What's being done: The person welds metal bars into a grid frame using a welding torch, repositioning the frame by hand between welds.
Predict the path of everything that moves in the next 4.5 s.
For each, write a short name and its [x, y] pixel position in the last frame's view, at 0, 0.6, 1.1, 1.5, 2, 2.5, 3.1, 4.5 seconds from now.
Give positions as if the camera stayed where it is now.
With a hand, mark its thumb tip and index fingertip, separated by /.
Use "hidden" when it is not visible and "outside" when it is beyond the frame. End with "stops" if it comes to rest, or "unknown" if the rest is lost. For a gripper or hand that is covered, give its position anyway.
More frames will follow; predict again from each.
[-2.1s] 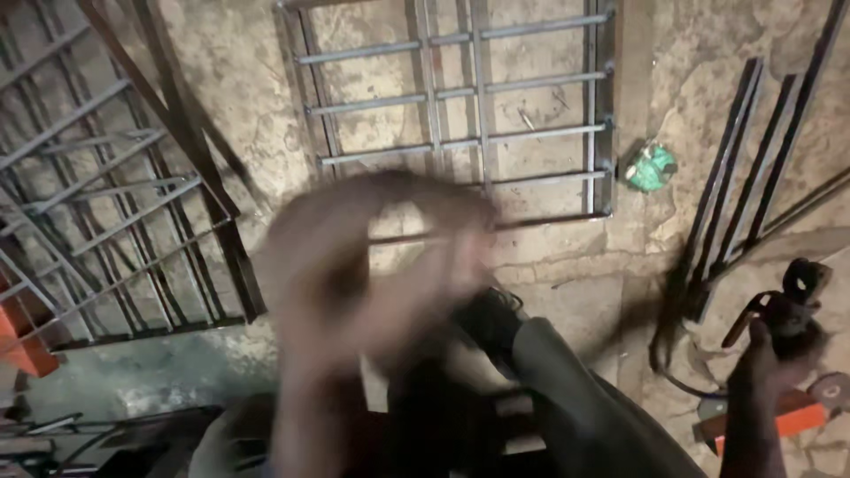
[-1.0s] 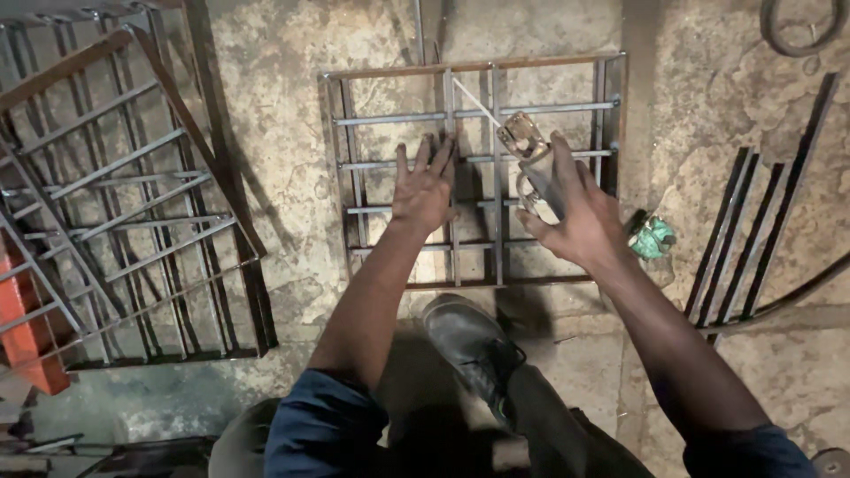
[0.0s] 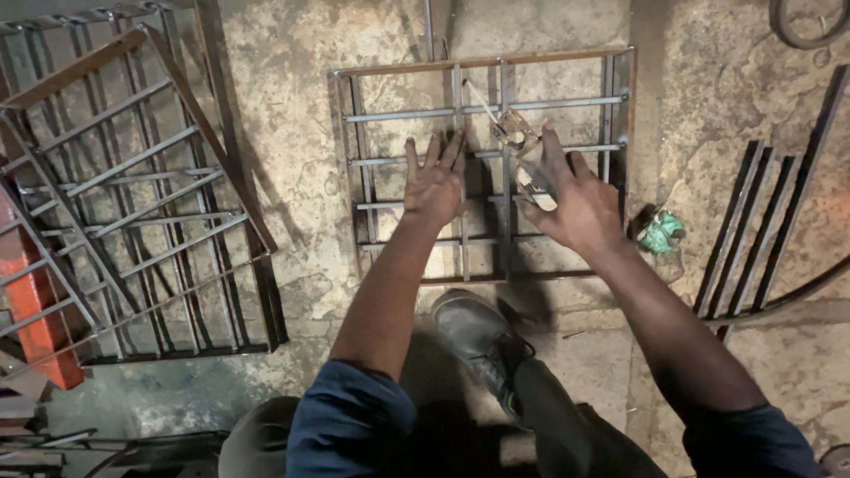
welding electrode holder: [537, 159] [589, 237] [580, 174] [576, 183] [611, 161] [555, 146] [550, 135] [540, 139]
metal grid frame: [483, 167] [515, 132] [515, 132] [515, 132] [515, 132] [488, 162] stops
left hand: [464, 213]/[461, 144] [522, 144]/[532, 124] [568, 113]/[559, 115] [548, 119]/[551, 113] [468, 160]/[456, 105] [464, 198]/[461, 137] [465, 187]/[458, 133] [462, 169]/[463, 130]
right hand: [524, 211]/[555, 125] [583, 242]/[587, 193] [559, 196]/[589, 172] [559, 209]/[574, 181] [581, 198]/[622, 140] [542, 183]/[575, 112] [536, 173]/[567, 103] [533, 173]/[552, 105]

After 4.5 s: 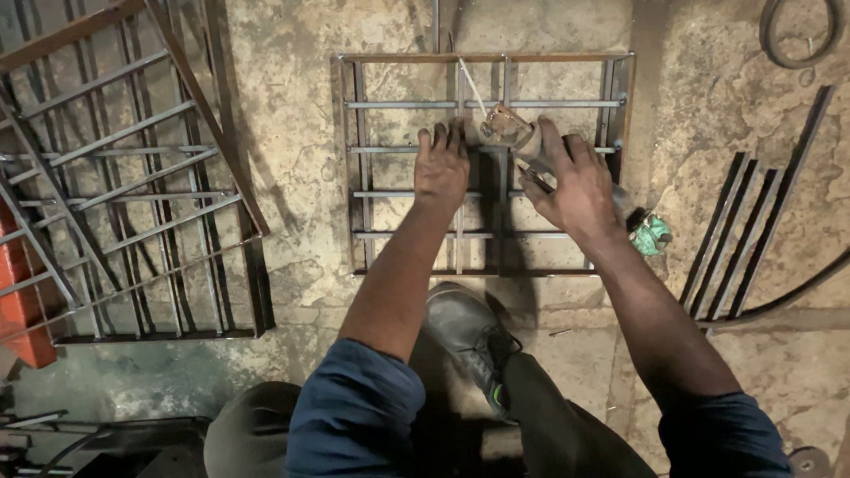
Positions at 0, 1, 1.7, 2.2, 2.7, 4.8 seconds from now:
welding electrode holder: [534, 149] [533, 145] [553, 151] [610, 288] [578, 306] [603, 280]
metal grid frame: [482, 165] [481, 168] [481, 170] [478, 178] [480, 184] [490, 192]
left hand: [455, 174]/[458, 135] [450, 164]/[459, 129] [452, 159]/[457, 127] [449, 173]/[449, 141] [451, 164]/[454, 149] [451, 191]/[458, 154]
right hand: [524, 182]/[547, 116] [523, 178]/[547, 114] [530, 177]/[560, 117] [594, 326]/[607, 257] [568, 348]/[569, 272] [595, 319]/[592, 252]

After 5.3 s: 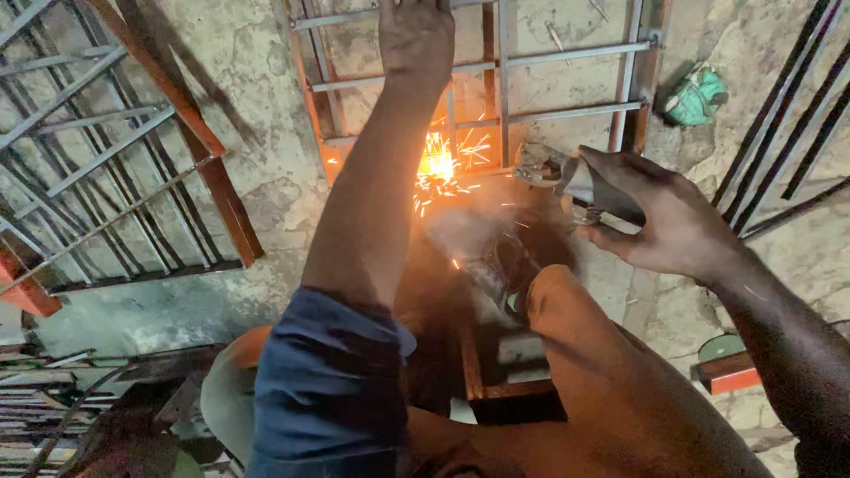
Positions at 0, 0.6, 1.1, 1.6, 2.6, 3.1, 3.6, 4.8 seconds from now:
welding electrode holder: [598, 190] [594, 181] [595, 179] [716, 68] outside outside outside [666, 187]
metal grid frame: [478, 42] [476, 36] hidden hidden outside [461, 3] [460, 2] [466, 32]
right hand: [591, 233]/[581, 143] [598, 231]/[591, 144] [604, 233]/[591, 146] [679, 132]/[730, 26] outside outside outside [652, 233]/[669, 147]

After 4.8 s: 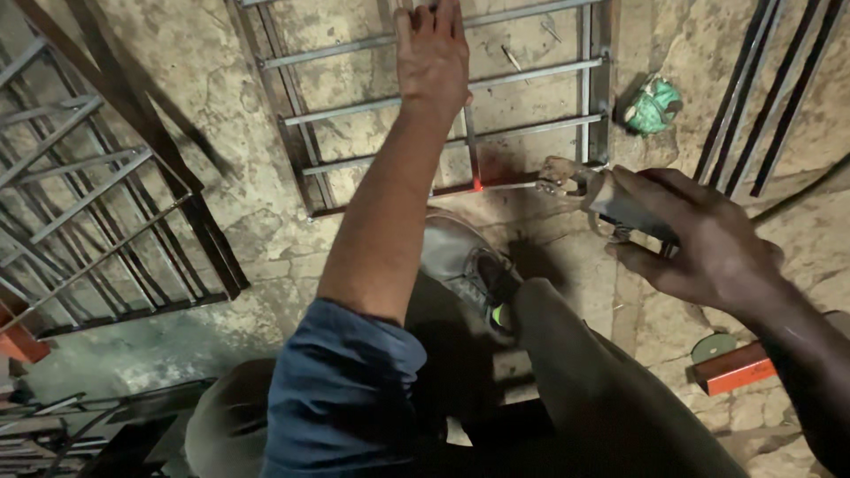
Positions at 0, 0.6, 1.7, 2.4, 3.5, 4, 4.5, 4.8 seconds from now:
welding electrode holder: [624, 203] [615, 196] [728, 159] [769, 104] [573, 74] [538, 76] [734, 46] [830, 75]
metal grid frame: [432, 73] [432, 74] [429, 77] [425, 47] [439, 21] [442, 16] [457, 23] [456, 43]
left hand: [460, 99]/[444, 6] [457, 100]/[444, 5] [459, 69]/outside [447, 109]/[419, 77] [409, 149]/[368, 60] [398, 152]/[358, 64] [362, 183]/[354, 162] [321, 206]/[313, 198]
right hand: [617, 247]/[622, 167] [603, 239]/[604, 161] [702, 185]/[711, 145] [710, 143]/[757, 92] [554, 117]/[567, 57] [509, 116]/[544, 50] [684, 103]/[738, 43] [727, 127]/[760, 77]

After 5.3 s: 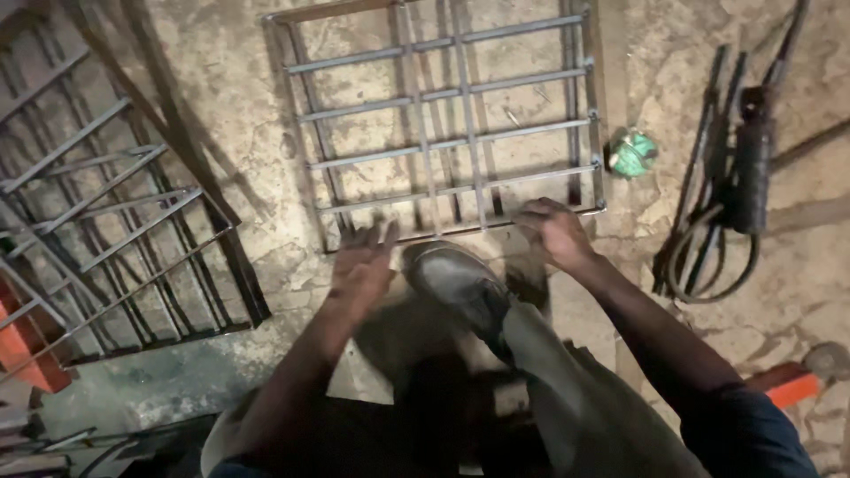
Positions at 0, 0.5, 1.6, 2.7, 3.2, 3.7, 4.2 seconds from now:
welding electrode holder: [752, 162] [752, 162] [752, 162] [747, 156] [741, 146] [800, 80] [752, 115]
metal grid frame: [445, 122] [492, 210] [436, 99] [438, 106] stops
left hand: [395, 272]/[392, 226] [331, 268]/[321, 265] [381, 73]/[371, 68] outside outside outside outside
right hand: [523, 229]/[514, 220] [615, 233]/[608, 201] outside [721, 198]/[734, 197] [718, 191]/[732, 195] [750, 144]/[786, 123] [722, 155]/[754, 130]

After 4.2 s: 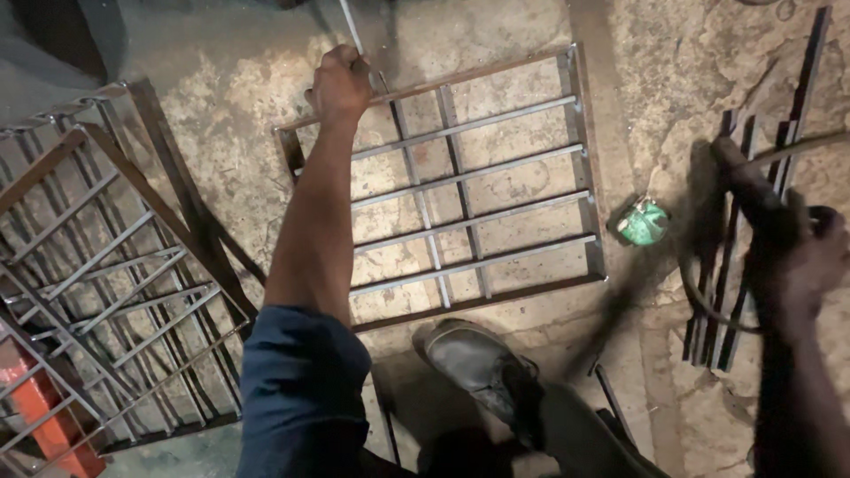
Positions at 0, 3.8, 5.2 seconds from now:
welding electrode holder: [764, 206] [567, 122] [545, 133]
right hand: [748, 225]/[780, 200] [556, 150]/[614, 67] [533, 162]/[586, 89]

